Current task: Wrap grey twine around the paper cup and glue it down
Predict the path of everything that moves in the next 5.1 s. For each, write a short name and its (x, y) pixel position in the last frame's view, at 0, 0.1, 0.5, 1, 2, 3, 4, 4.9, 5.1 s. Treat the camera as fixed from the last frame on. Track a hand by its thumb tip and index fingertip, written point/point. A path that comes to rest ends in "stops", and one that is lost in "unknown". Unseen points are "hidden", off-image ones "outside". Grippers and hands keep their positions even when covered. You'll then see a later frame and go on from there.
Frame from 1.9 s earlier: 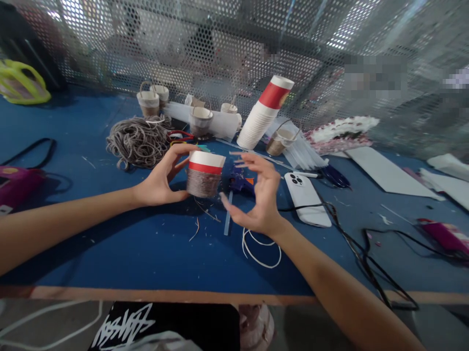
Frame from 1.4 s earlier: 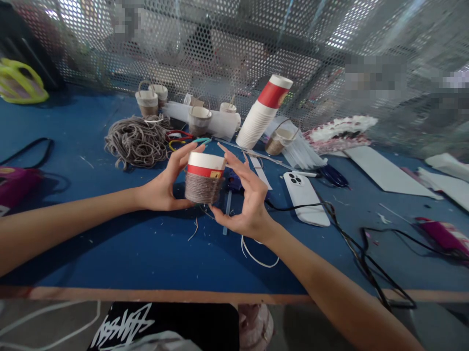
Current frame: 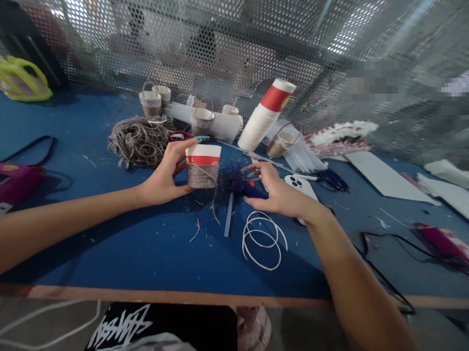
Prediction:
blue hot glue gun: (245, 185) (245, 185) (250, 183) (272, 172) (255, 181) (260, 180) (267, 176) (272, 174) (272, 174)
left hand: (199, 187)/(196, 143) (199, 185)/(194, 142) (199, 188)/(194, 145) (195, 185)/(198, 147) (193, 186)/(202, 151) (200, 191)/(197, 150) (198, 189)/(193, 145) (194, 192)/(190, 142) (193, 191)/(188, 142)
right hand: (243, 197)/(242, 172) (250, 198)/(247, 177) (251, 188)/(256, 181) (251, 181)/(251, 190) (240, 192)/(249, 201) (242, 193)/(256, 206) (248, 190)/(260, 202) (252, 187)/(264, 201) (250, 185)/(264, 201)

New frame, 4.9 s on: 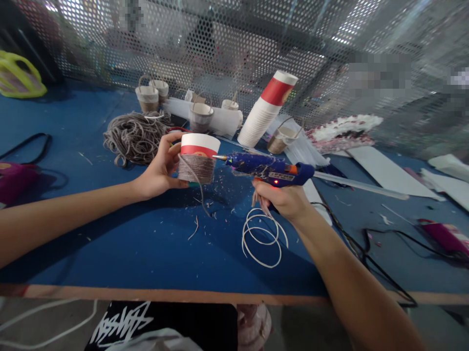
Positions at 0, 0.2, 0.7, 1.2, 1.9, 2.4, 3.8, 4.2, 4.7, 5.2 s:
red and white paper cup wrapped in grey twine: (198, 159) (197, 158) (196, 156) (194, 155) (193, 154) (194, 154) (202, 168) (203, 180) (204, 196) (203, 197)
blue hot glue gun: (272, 170) (273, 170) (272, 168) (272, 168) (271, 169) (256, 173) (239, 183) stops
left hand: (192, 189)/(187, 138) (191, 188)/(185, 138) (192, 188)/(183, 138) (190, 186)/(182, 137) (188, 185)/(180, 136) (189, 186)/(182, 137) (194, 194)/(196, 144) (191, 201)/(206, 153) (186, 211)/(212, 156) (184, 211)/(212, 159)
right hand: (251, 183)/(264, 197) (250, 182)/(264, 198) (252, 181)/(264, 199) (253, 183)/(265, 198) (252, 184)/(264, 196) (244, 183)/(253, 188) (233, 179)/(241, 172) (249, 168)/(246, 190) (260, 176)/(243, 199) (264, 178)/(256, 206)

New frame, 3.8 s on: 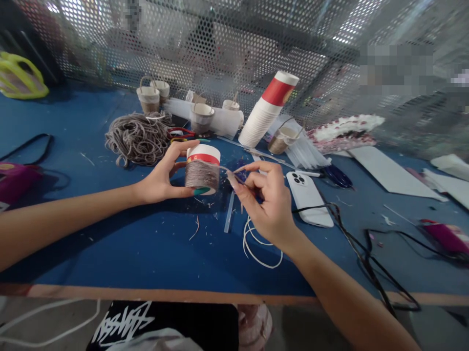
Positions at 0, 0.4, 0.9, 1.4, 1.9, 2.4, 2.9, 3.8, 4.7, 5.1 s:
red and white paper cup wrapped in grey twine: (203, 169) (204, 181) (206, 197) (204, 197) (205, 195) (206, 194) (205, 189) (199, 175) (199, 179) (197, 173)
left hand: (195, 194)/(198, 145) (193, 202)/(207, 154) (188, 211)/(214, 157) (186, 212)/(213, 159) (187, 210)/(212, 157) (185, 206)/(212, 157) (184, 197)/(210, 155) (175, 182)/(203, 147) (173, 182)/(205, 148) (169, 176)/(200, 144)
right hand: (234, 179)/(242, 173) (251, 169)/(247, 191) (262, 177)/(244, 200) (266, 179)/(257, 206) (262, 182)/(246, 204) (254, 190)/(252, 212) (250, 195)/(254, 214) (250, 172)/(259, 196) (235, 207)/(240, 203) (239, 208)/(243, 210)

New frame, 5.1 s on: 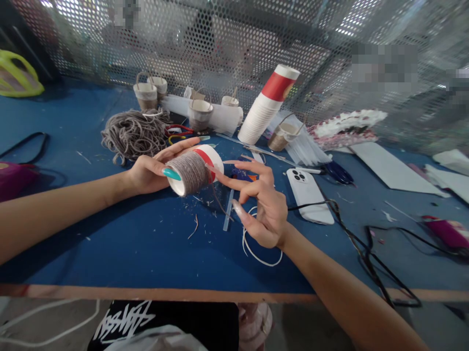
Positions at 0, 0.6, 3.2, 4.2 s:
red and white paper cup wrapped in grey twine: (195, 171) (193, 165) (191, 152) (192, 148)
left hand: (166, 174)/(198, 141) (166, 169)/(196, 139) (162, 154)/(182, 145) (173, 144)/(189, 140)
right hand: (238, 206)/(242, 208) (244, 204)/(246, 212) (229, 213)/(230, 211) (217, 216)/(219, 209)

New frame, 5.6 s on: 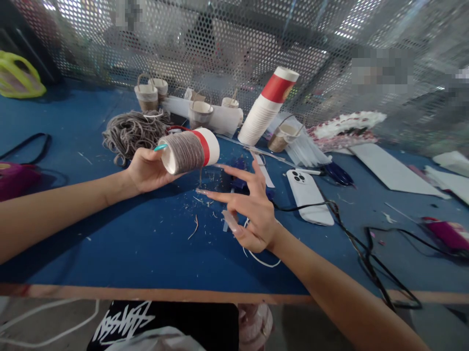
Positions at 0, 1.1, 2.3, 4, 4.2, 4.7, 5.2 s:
red and white paper cup wrapped in grey twine: (189, 151) (191, 154) (204, 180) (194, 164) (194, 165) (199, 170) (200, 172)
blue hot glue gun: (240, 183) (240, 183) (240, 183) hidden (275, 162) (254, 177) (251, 179)
left hand: (167, 155)/(187, 141) (168, 164)/(189, 130) (200, 206)/(207, 149) (190, 183)/(184, 144) (191, 184)/(192, 141) (190, 187)/(197, 145) (190, 188)/(200, 148)
right hand: (228, 218)/(234, 225) (241, 197)/(230, 206) (211, 206)/(233, 162) unknown

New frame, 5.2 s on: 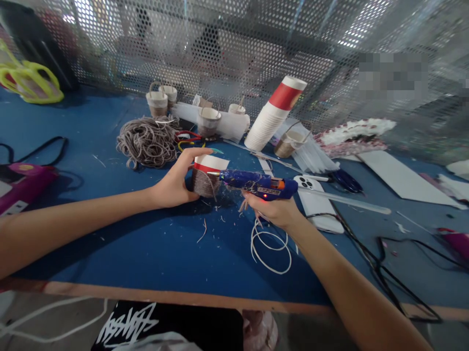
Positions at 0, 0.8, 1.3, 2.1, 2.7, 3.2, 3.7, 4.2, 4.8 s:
red and white paper cup wrapped in grey twine: (209, 176) (209, 176) (209, 174) (210, 171) (209, 170) (208, 168) stops
blue hot glue gun: (260, 185) (261, 184) (264, 183) (270, 182) (272, 181) (274, 180) (275, 180) (276, 180) (268, 178)
left hand: (198, 192)/(210, 153) (198, 192)/(209, 154) (201, 192)/(207, 154) (203, 192)/(204, 152) (204, 192)/(202, 151) (204, 192)/(201, 150) (202, 192)/(199, 150) (203, 192)/(199, 150) (203, 191)/(200, 146)
right hand: (241, 192)/(253, 201) (242, 194)/(250, 202) (245, 192)/(257, 207) (248, 191)/(257, 203) (252, 194)/(258, 201) (253, 190)/(266, 208) (254, 190)/(267, 206) (256, 190)/(265, 206) (255, 189)/(260, 198)

